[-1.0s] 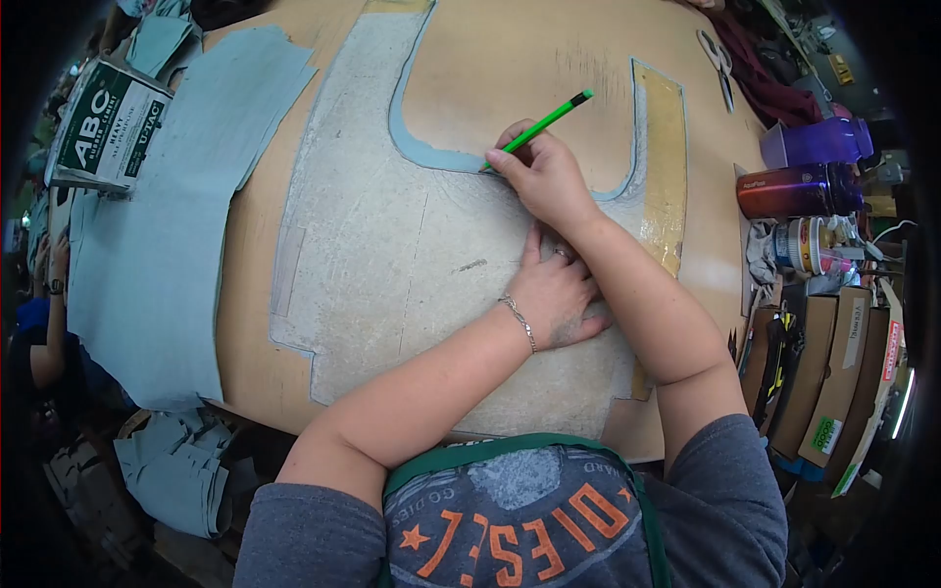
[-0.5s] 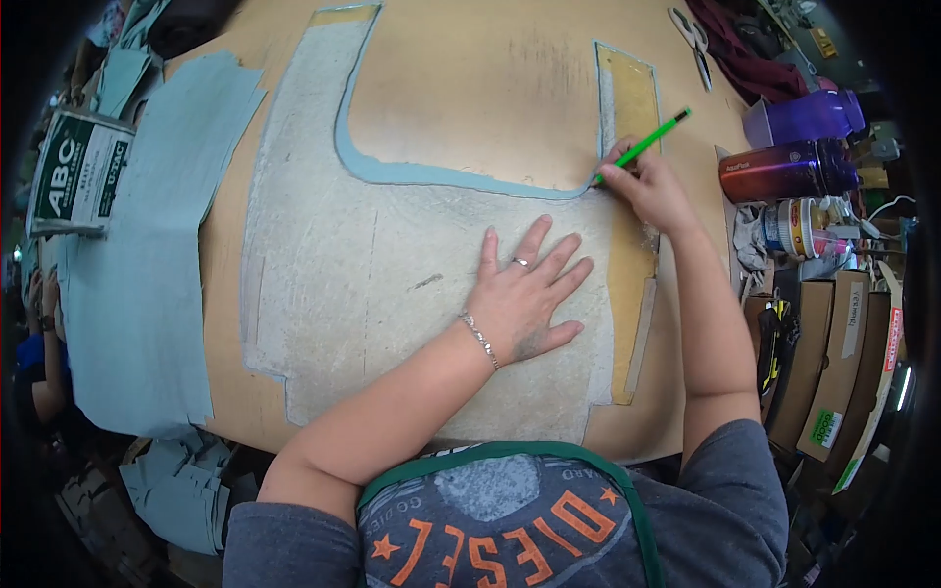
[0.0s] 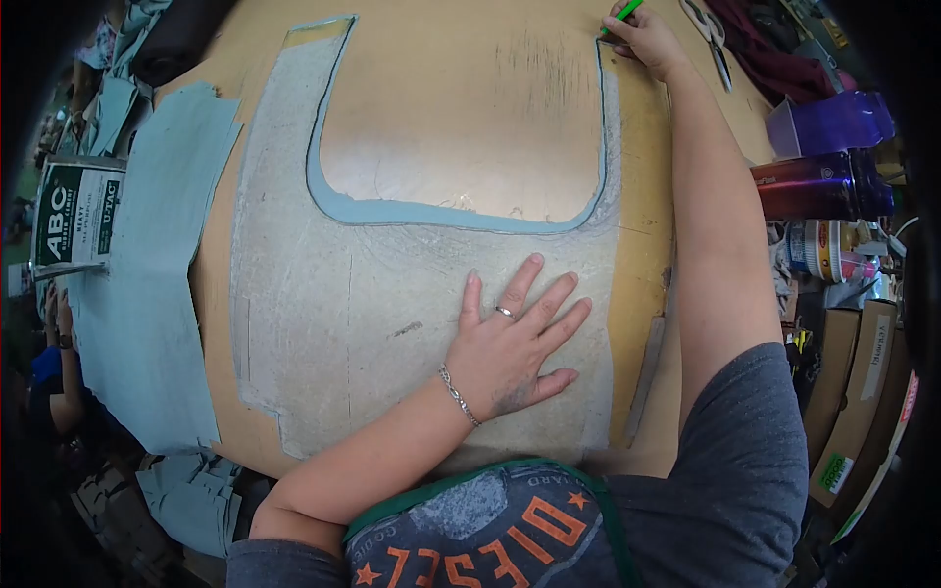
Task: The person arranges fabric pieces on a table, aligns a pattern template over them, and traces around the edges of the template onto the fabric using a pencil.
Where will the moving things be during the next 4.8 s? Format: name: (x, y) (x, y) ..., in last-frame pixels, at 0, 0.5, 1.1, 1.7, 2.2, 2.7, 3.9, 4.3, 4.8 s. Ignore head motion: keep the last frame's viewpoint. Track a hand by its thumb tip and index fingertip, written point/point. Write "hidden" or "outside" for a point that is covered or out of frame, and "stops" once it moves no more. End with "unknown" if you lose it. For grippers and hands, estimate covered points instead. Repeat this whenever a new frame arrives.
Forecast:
green pencil: (623, 13) (654, 23) (693, 42) (627, 34) (652, 51) (707, 76) (711, 160) (708, 285) (689, 395)
left hand: (570, 373)/(584, 309) (649, 134)/(637, 84) unknown
right hand: (604, 18)/(609, 22) (618, 17)/(623, 24) (698, 24)/(685, 33) (627, 23)/(629, 30) (657, 37)/(659, 48) (675, 62)/(682, 69) (685, 137)/(695, 144) (691, 251)/(699, 258) (682, 365)/(683, 370)

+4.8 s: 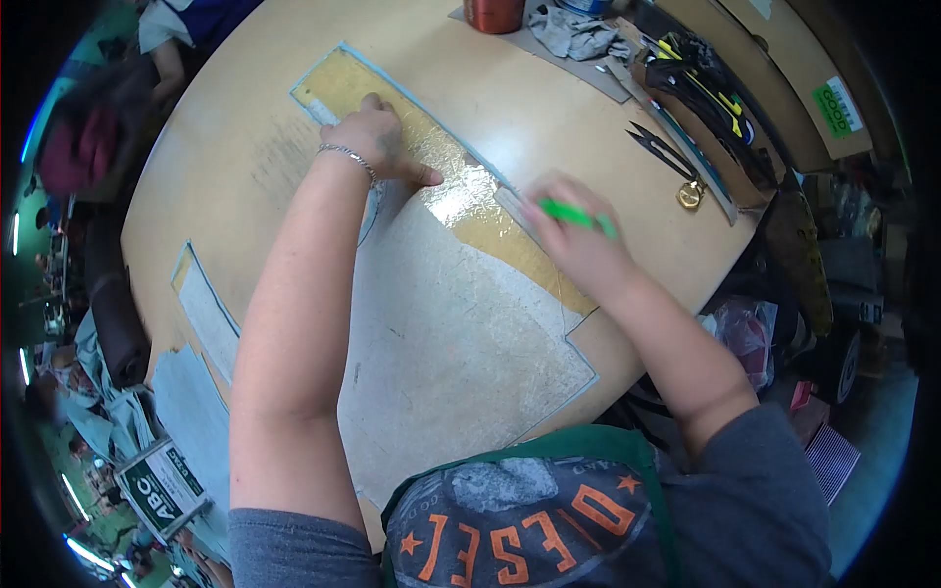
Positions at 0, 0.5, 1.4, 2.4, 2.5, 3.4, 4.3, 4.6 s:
green pencil: (570, 216) (504, 77) (436, 80) (378, 21) (365, 24) (710, 363) (579, 204) (605, 211)
U-shaped grey and yellow pattern template: (385, 341) (385, 341) (385, 341) (385, 341) (385, 341) (385, 341) (374, 370) (400, 361)
left hand: (430, 190)/(379, 114) (430, 159)/(376, 107) (400, 141)/(348, 99) (400, 141)/(347, 97) (399, 140)/(346, 98) (344, 215)/(322, 193) (315, 477)/(308, 472) (323, 472)/(308, 464)
right hand: (526, 206)/(541, 206) (459, 82)/(464, 85) (405, 91)/(416, 86) (354, 37)/(363, 34) (345, 38)/(354, 35) (679, 375)/(680, 364) (571, 254)/(570, 219) (596, 255)/(589, 224)

